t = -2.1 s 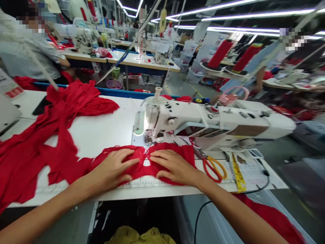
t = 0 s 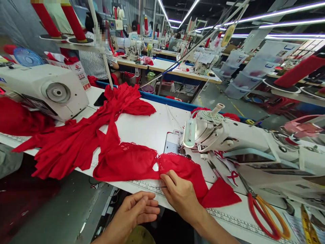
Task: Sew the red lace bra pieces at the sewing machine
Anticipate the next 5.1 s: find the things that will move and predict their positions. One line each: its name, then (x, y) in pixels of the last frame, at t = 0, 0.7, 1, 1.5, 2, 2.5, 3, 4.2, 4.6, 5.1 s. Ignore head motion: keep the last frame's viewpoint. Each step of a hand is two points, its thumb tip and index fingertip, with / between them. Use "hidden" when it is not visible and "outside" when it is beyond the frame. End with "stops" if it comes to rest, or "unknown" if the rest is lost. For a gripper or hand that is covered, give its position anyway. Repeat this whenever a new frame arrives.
red lace bra: (155, 169) (166, 174) (167, 173) (168, 173) (168, 173) (167, 174) (167, 174) (167, 171) stops
thin metal pick: (161, 187) (164, 184) (164, 184) (163, 182) (164, 188) (163, 187) (164, 187) (167, 174) (167, 170) (168, 164)
left hand: (152, 194)/(156, 195) (155, 177)/(152, 183) (156, 177)/(153, 181) (158, 178)/(157, 179) (157, 180)/(156, 185) (157, 181)/(157, 186) (158, 181)/(160, 184) (159, 179)/(160, 177) (159, 179)/(160, 177) (167, 182)/(167, 173)
right hand: (167, 180)/(162, 179) (168, 190)/(171, 205) (169, 190)/(171, 203) (168, 187)/(169, 200) (169, 190)/(171, 204) (168, 191)/(169, 204) (168, 191)/(169, 204) (167, 176)/(165, 181) (166, 178)/(162, 183) (165, 173)/(166, 180)

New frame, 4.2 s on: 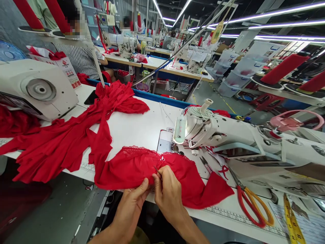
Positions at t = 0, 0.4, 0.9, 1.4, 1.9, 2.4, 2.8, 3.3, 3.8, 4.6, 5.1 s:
thin metal pick: (158, 172) (158, 168) (159, 162) hidden hidden hidden hidden hidden hidden (165, 199) (159, 191)
small metal thread snips: (206, 164) (206, 164) (206, 164) (206, 164) (204, 164) (157, 181) (166, 174) (168, 179) (173, 176) (161, 184) (206, 161)
left hand: (150, 177)/(151, 175) (150, 178)/(151, 176) (158, 180)/(158, 171) (156, 181)/(152, 175) (150, 178)/(149, 180) (152, 180)/(155, 183) (150, 179)/(152, 181) (151, 180)/(154, 182) (151, 177)/(155, 178) (152, 178)/(156, 180) (151, 178)/(153, 179)
right hand: (158, 174)/(156, 179) (157, 175)/(153, 181) (156, 171)/(157, 178) (190, 169)/(187, 167) (211, 169)/(205, 165) (162, 183)/(162, 184) (169, 180)/(169, 187) (157, 178)/(161, 184) (164, 176)/(166, 181) (163, 189)/(164, 190) (198, 162)/(204, 164)

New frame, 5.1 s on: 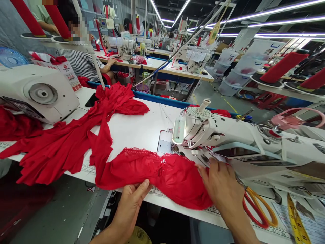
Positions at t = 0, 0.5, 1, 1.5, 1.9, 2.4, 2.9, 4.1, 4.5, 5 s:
thin metal pick: (159, 192) (155, 185) (155, 185) (153, 183) (165, 178) (162, 170) hidden hidden (162, 201) (157, 195)
small metal thread snips: (206, 161) (210, 163) (210, 163) (210, 163) (210, 163) (210, 163) (210, 163) (185, 185) (159, 185) (154, 181)
left hand: (151, 179)/(152, 179) (152, 180)/(154, 182) (152, 180)/(153, 181) (150, 179)/(151, 184) (152, 178)/(153, 176) (154, 179)/(158, 175) unknown
right hand: (198, 163)/(204, 164) (157, 190)/(162, 205) (158, 189)/(162, 205) (156, 187)/(155, 200) (167, 179)/(163, 179) (160, 173)/(158, 181) (160, 174)/(156, 179) (193, 183)/(184, 179) (161, 188)/(165, 194) (157, 184)/(162, 190)

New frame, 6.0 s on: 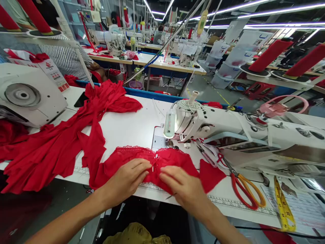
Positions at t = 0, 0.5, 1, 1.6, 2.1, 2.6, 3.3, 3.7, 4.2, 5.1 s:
thin metal pick: (170, 197) (167, 198) (165, 188) (144, 200) hidden hidden hidden hidden hidden hidden
left hand: (145, 173)/(153, 166) (146, 173)/(155, 172) (144, 179)/(153, 164) (143, 182)/(153, 164) (146, 172)/(152, 167) (137, 179)/(152, 164) (136, 178)/(152, 161) (136, 178)/(152, 160) (135, 182)/(152, 160) (133, 183)/(152, 161)
right hand: (180, 175)/(166, 168) (169, 179)/(158, 178) (165, 176)/(155, 175) (147, 184)/(147, 190) (159, 173)/(155, 168) (163, 185)/(157, 164) (162, 185)/(156, 163) (166, 185)/(156, 163) (166, 191)/(156, 163) (166, 191)/(156, 163)

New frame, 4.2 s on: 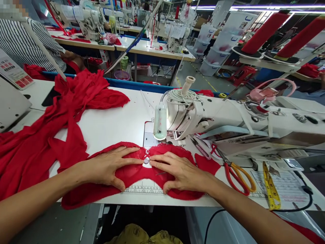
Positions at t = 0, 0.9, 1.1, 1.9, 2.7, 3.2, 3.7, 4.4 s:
thin metal pick: hidden hidden hidden hidden hidden (187, 208) (182, 211) (176, 215)
left hand: (126, 190)/(143, 162) (124, 191)/(143, 162) (123, 190)/(143, 162) (124, 191)/(143, 162) (123, 190)/(143, 162) (130, 200)/(143, 192) (144, 167)/(149, 162) (152, 219)/(152, 231)
right hand: (161, 195)/(148, 164) (161, 194)/(148, 164) (161, 193)/(148, 164) (162, 195)/(149, 165) (162, 194)/(148, 164) (174, 189)/(166, 181) (158, 166)/(152, 162) (170, 212)/(167, 187)

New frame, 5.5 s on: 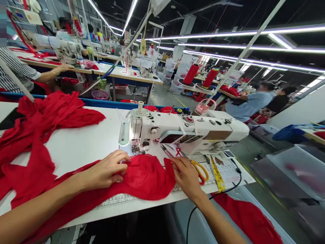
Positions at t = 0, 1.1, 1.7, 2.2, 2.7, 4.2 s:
red lace bra: (124, 176) (124, 185) (123, 181) (120, 181) (105, 189) (96, 204)
small metal thread snips: (168, 153) (136, 185) (142, 178) (142, 179) (133, 193) (116, 188)
left hand: (120, 173)/(120, 178) (126, 180)/(121, 183) (121, 173)/(123, 170) (108, 211)/(126, 206) (86, 185)/(92, 185) (105, 180)/(107, 184)
right hand: (173, 163)/(166, 158) (130, 186)/(140, 193) (135, 179)/(145, 187) (122, 187)/(133, 191) (122, 199)/(129, 201) (115, 192)/(135, 194)

